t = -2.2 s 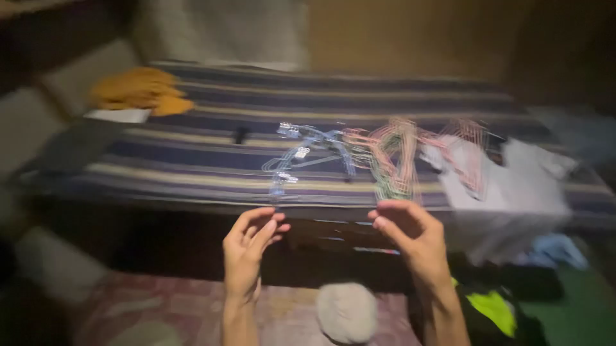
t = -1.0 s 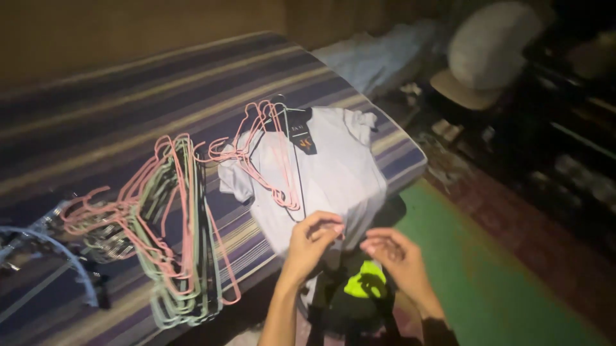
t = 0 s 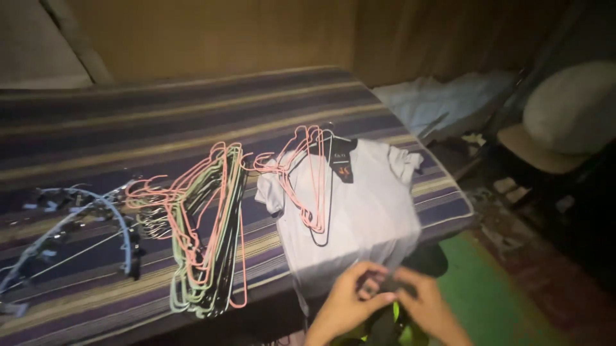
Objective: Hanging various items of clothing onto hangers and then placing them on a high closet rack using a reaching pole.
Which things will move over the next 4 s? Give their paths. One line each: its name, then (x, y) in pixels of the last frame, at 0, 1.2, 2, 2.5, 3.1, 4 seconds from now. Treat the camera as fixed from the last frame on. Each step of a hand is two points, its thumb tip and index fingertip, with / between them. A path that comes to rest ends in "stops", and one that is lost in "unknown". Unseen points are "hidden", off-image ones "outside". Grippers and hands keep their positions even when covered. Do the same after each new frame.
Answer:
black shorts with neon drawstring: (387, 312) (310, 307) (308, 317) (386, 307) (361, 284) (382, 332)
left hand: (392, 296)/(386, 276) (304, 226)/(316, 244) (241, 277)/(235, 287) (284, 313)/(276, 283) (327, 269)/(326, 239) (265, 329)/(283, 285)
right hand: (399, 293)/(392, 280) (349, 246)/(341, 231) (393, 269)/(384, 247) (527, 305)/(515, 276) (410, 318)/(435, 308) (493, 308)/(475, 262)

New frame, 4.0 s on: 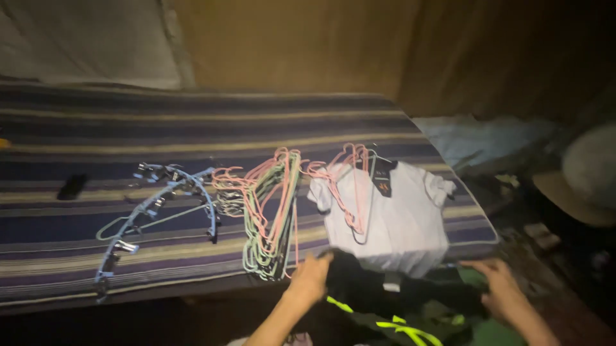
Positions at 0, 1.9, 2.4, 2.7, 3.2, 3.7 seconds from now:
black shorts with neon drawstring: (399, 309) hidden hidden hidden (381, 269) (417, 210)
small bunch of pink hangers: (348, 185) (269, 137) (253, 153) (253, 153) hidden hidden
pink plastic hanger: hidden (271, 144) (259, 139) (370, 162) (541, 211) (528, 253)
right hand: (489, 301)/(478, 265) (293, 195)/(295, 189) (289, 210)/(285, 207) (375, 177)/(381, 159) (583, 229)/(577, 211) (481, 292)/(473, 285)

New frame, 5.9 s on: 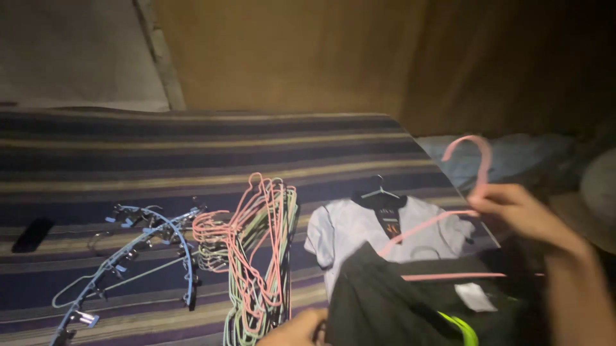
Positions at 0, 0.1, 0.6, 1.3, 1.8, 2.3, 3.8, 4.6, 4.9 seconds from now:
black shorts with neon drawstring: (424, 308) (400, 290) (385, 268) (383, 277) (373, 263) (378, 256) (375, 268) (383, 262) (381, 267)
pink plastic hanger: (472, 235) (430, 220) (374, 202) stops
left hand: (333, 345)/(337, 315) (325, 327)/(317, 297) (326, 309)/(320, 295) (355, 279)/(360, 280) (372, 245)/(383, 248) (373, 231)/(374, 235) (370, 204)/(366, 197) (373, 188)/(376, 202) (378, 202)/(376, 209)
right hand: (475, 204)/(475, 212) (432, 195)/(432, 201) (360, 249)/(375, 224) (374, 260)/(382, 259) (389, 244)/(390, 247) (395, 223)/(399, 232) (384, 200)/(381, 197) (393, 188)/(391, 189) (424, 197)/(416, 195)

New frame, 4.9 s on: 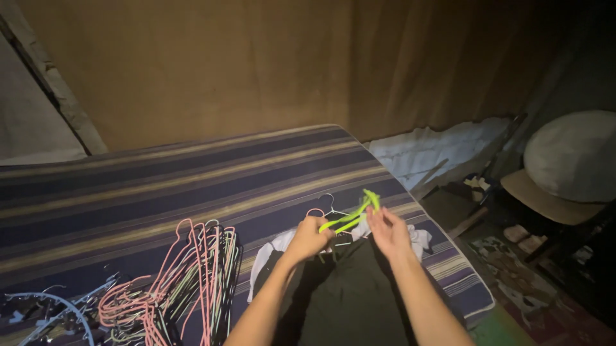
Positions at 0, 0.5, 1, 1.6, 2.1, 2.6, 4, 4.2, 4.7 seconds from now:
black shorts with neon drawstring: (346, 303) (348, 299) (341, 292) (343, 286) (341, 290) (341, 282) stops
left hand: (331, 228)/(330, 236) (321, 210)/(321, 226) (319, 209)/(319, 225) (245, 232)/(254, 249) (278, 266)/(275, 260) (323, 235)/(323, 242) (295, 269)/(302, 260) (283, 263)/(274, 252) (286, 273)/(274, 260)
right hand: (383, 210)/(375, 209) (329, 241)/(324, 233) (336, 243)/(333, 233) (430, 233)/(425, 239) (366, 269)/(369, 266) (364, 237)/(354, 237) (384, 242)/(384, 245) (382, 233)/(382, 235) (405, 243)/(409, 237)

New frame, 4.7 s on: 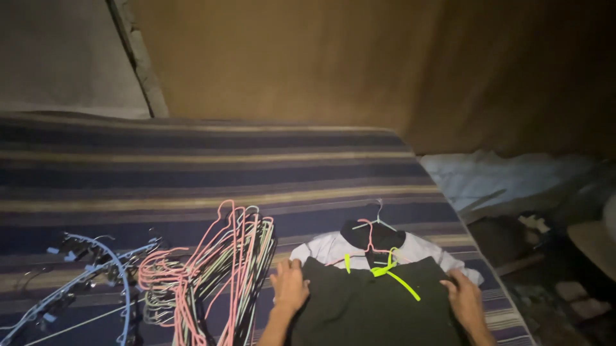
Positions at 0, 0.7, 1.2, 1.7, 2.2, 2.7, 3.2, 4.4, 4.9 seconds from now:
black shorts with neon drawstring: (373, 309) (391, 316) (388, 295) (377, 321) outside hidden hidden hidden hidden
pink plastic hanger: (371, 255) (398, 237) (392, 213) (369, 239) stops
left hand: (307, 278)/(297, 262) (297, 250)/(295, 255) (313, 239)/(299, 231) (354, 316)/(349, 284) outside outside outside unknown
right hand: (445, 279)/(451, 273) (501, 291)/(500, 286) (473, 254)/(488, 247) (406, 307)/(427, 285) outside outside unknown

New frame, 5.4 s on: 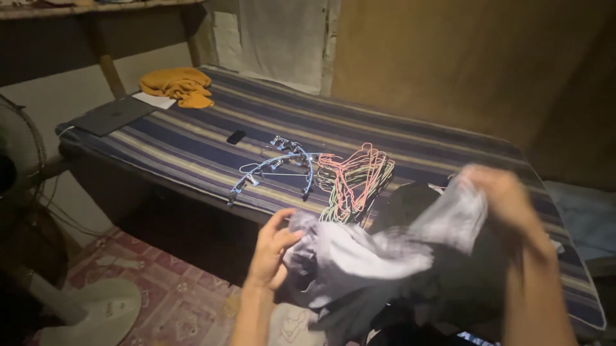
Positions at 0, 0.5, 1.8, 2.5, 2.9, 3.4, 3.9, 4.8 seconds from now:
pink plastic hanger: hidden hidden (361, 157) (437, 202) (339, 233) (322, 153) (323, 155) (332, 163)
gray and white sleeveless jersey: (371, 259) (337, 259) (282, 172) (284, 192) (294, 195) (285, 178) (294, 170) (304, 170)
left hand: (305, 236)/(303, 215) (309, 251)/(310, 243) (297, 175)/(296, 173) (294, 177)/(296, 170) (306, 177)/(305, 173) (280, 219)/(284, 203) (305, 224)/(301, 218) (281, 168)/(276, 165)
right hand: (455, 179)/(447, 179) (386, 216)/(385, 216) (373, 182)/(373, 180) (460, 224)/(455, 219) (348, 223)/(347, 220) (331, 121)/(323, 126) (324, 118)/(318, 121) (348, 153)/(344, 153)

